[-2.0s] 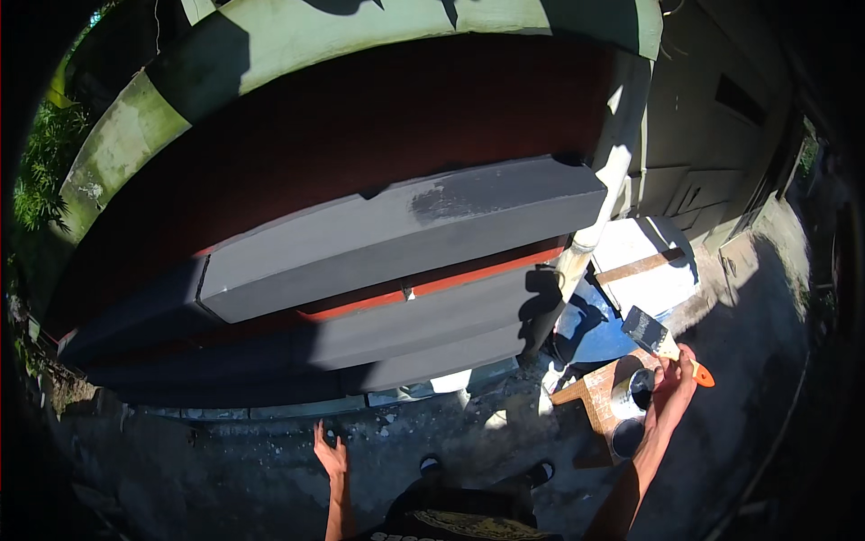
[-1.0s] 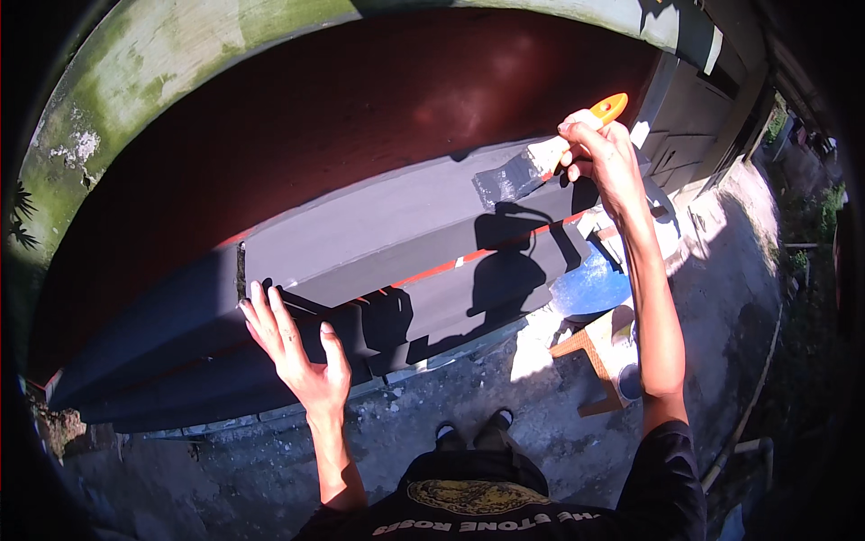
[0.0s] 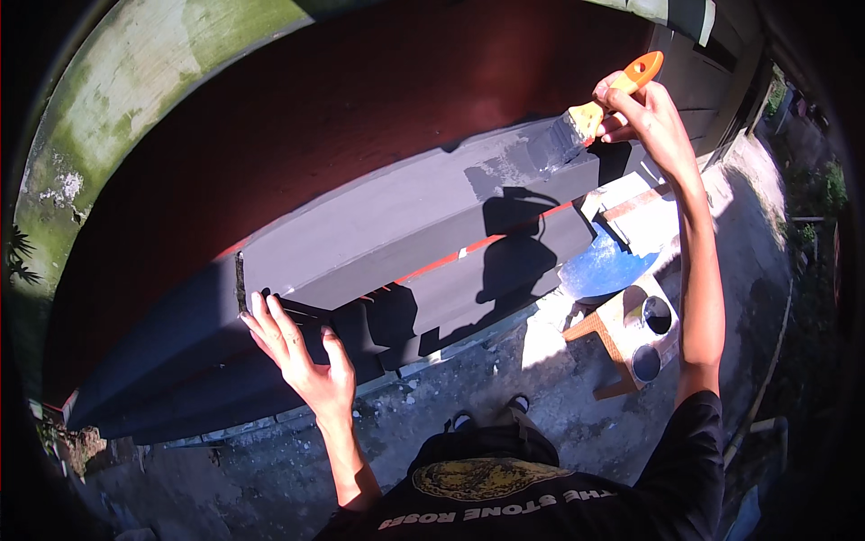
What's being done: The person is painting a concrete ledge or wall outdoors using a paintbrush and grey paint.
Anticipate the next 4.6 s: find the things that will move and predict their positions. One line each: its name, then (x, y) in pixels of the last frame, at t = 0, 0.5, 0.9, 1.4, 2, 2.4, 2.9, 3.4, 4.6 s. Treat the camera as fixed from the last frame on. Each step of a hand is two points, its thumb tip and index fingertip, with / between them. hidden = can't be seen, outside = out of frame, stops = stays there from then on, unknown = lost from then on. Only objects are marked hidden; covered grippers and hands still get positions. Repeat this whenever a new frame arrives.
orange-handled paintbrush: (595, 116) (555, 120) (492, 111) (632, 108) (562, 135) (627, 96) (670, 104) (663, 108) (543, 101)
right hand: (604, 90)/(596, 93) (546, 135)/(555, 126) (472, 111)/(486, 105) (628, 94)/(629, 94) (562, 117)/(561, 113) (631, 79)/(627, 80) (671, 83)/(667, 92) (671, 94)/(663, 107) (559, 81)/(550, 85)

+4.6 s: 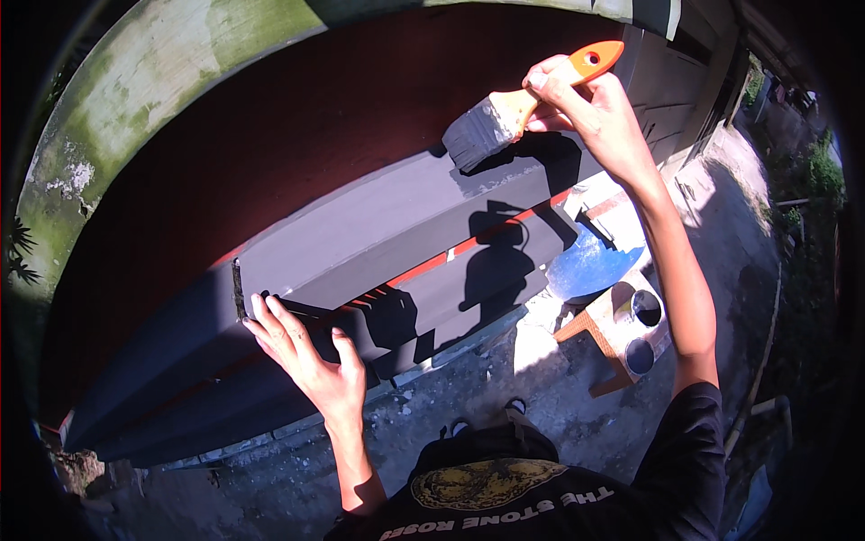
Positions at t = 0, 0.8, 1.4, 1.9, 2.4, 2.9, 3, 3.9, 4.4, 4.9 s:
orange-handled paintbrush: (524, 103) (522, 115) (582, 88) (480, 128) (536, 124) (544, 116) (565, 104) (493, 145) (564, 111) (514, 100)
right hand: (539, 83)/(530, 87) (527, 94)/(527, 102) (574, 93)/(581, 75) (476, 142)/(479, 124) (530, 138)/(524, 124) (540, 122)/(533, 114) (565, 109)/(560, 102) (499, 148)/(488, 137) (559, 121)/(556, 107) (504, 118)/(513, 114)

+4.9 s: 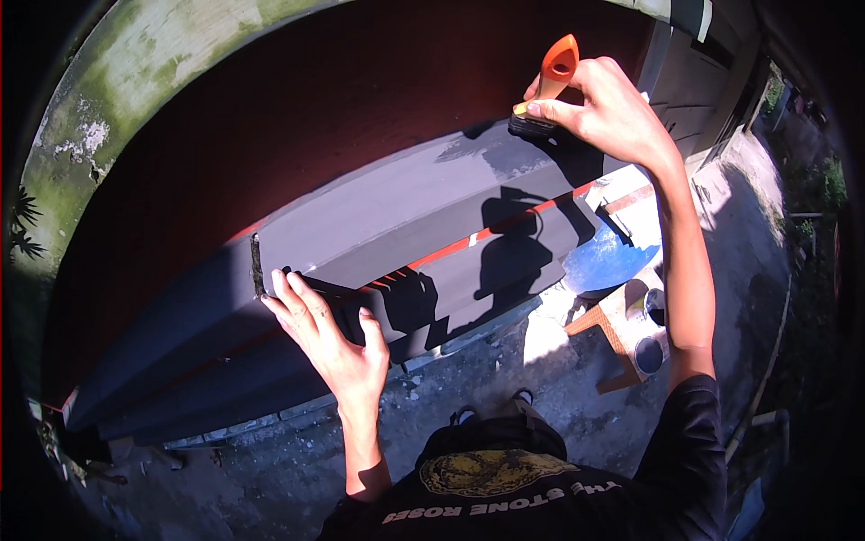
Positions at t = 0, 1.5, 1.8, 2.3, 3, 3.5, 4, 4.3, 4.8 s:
orange-handled paintbrush: (546, 88) (641, 121) (614, 158) (622, 167) (630, 163) (642, 150) (594, 144) (623, 169) (624, 155)
right hand: (535, 105)/(544, 102) (638, 113)/(639, 107) (612, 159)/(612, 144) (616, 182)/(611, 162) (632, 171)/(620, 158) (640, 158)/(629, 145) (589, 154)/(585, 141) (617, 176)/(606, 158) (619, 170)/(608, 151)

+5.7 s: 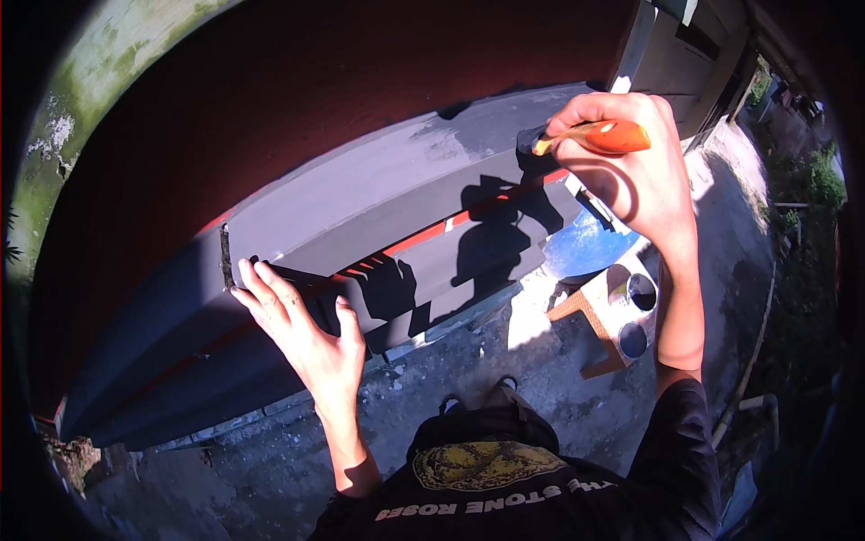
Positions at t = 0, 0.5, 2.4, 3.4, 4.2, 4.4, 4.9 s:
orange-handled paintbrush: (584, 139) (530, 132) (516, 104) (338, 160) (553, 86) (578, 80) (528, 114)
right hand: (557, 157)/(570, 128) (505, 144)/(507, 124) (506, 112)/(503, 103) (320, 168)/(327, 153) (538, 86)/(549, 86) (569, 81)/(579, 78) (515, 111)/(523, 110)

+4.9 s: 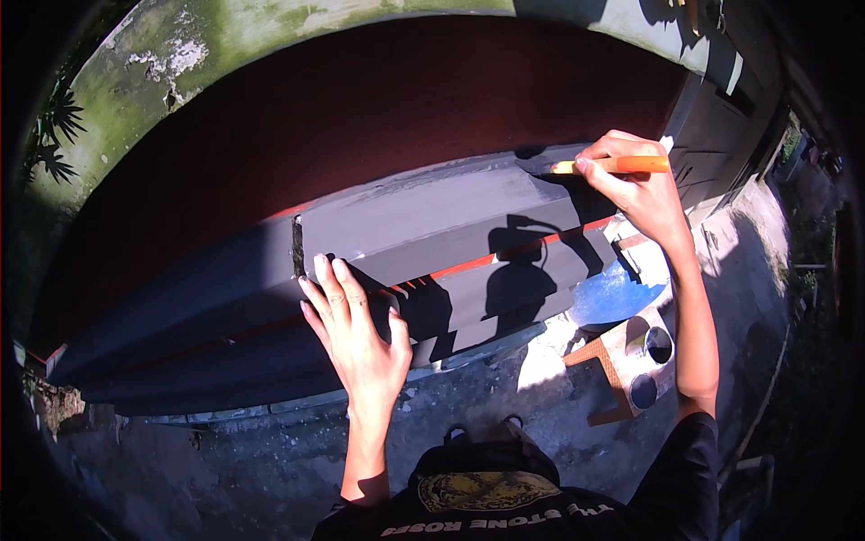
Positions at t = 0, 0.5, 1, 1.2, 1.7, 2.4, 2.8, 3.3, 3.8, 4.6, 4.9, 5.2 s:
orange-handled paintbrush: (589, 166) (576, 166) (584, 144) (636, 143) (571, 114) (552, 131) (502, 135) (403, 166) (372, 168) (459, 133) (467, 129) (435, 156)
right hand: (580, 162)/(584, 162) (562, 167)/(568, 164) (583, 120)/(568, 118) (632, 114)/(621, 109) (542, 124)/(538, 125) (529, 140)/(536, 126) (549, 280)/(546, 281) (531, 281)/(530, 282) (522, 288)/(521, 289) stops

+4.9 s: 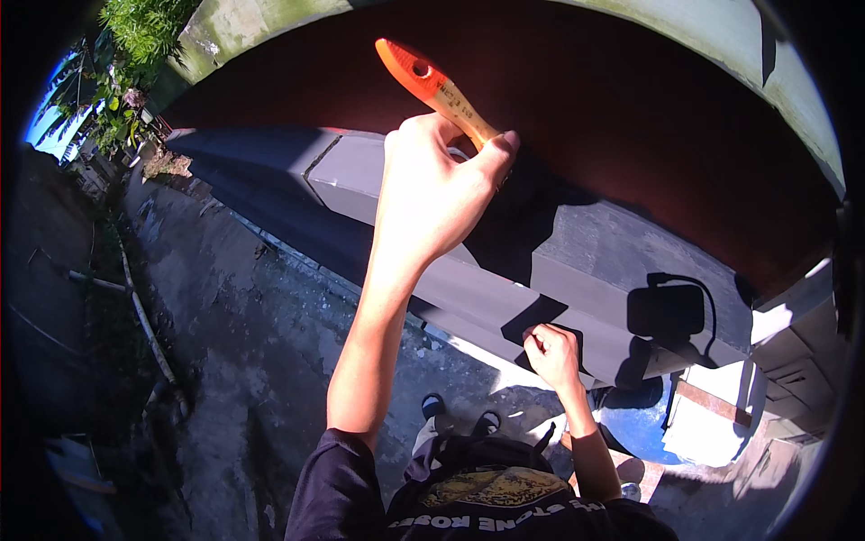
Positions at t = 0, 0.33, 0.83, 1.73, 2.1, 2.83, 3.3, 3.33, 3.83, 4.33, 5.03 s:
orange-handled paintbrush: (470, 122) (457, 139) (357, 111) (464, 157) (442, 133) (344, 165) (337, 184) (337, 184) (484, 213) (515, 236) (546, 321)
left hand: (507, 141)/(491, 150) (475, 138)/(462, 149) (374, 109)/(365, 123) (478, 188)/(459, 185) (477, 140)/(466, 151) (351, 154)/(356, 150) (349, 176)/(343, 151) (349, 175)/(342, 148) (460, 218)/(459, 193) (498, 234)/(495, 189) (519, 298)/(538, 268)
right hand: (527, 338)/(529, 337) (531, 336)/(533, 336) (534, 336)/(535, 335) (529, 338)/(530, 336) (532, 337)/(535, 338) (535, 335)/(537, 336) (537, 335)/(538, 334) (537, 335)/(538, 334) (536, 334)/(538, 334) (534, 332)/(536, 334) (512, 405)/(589, 299)

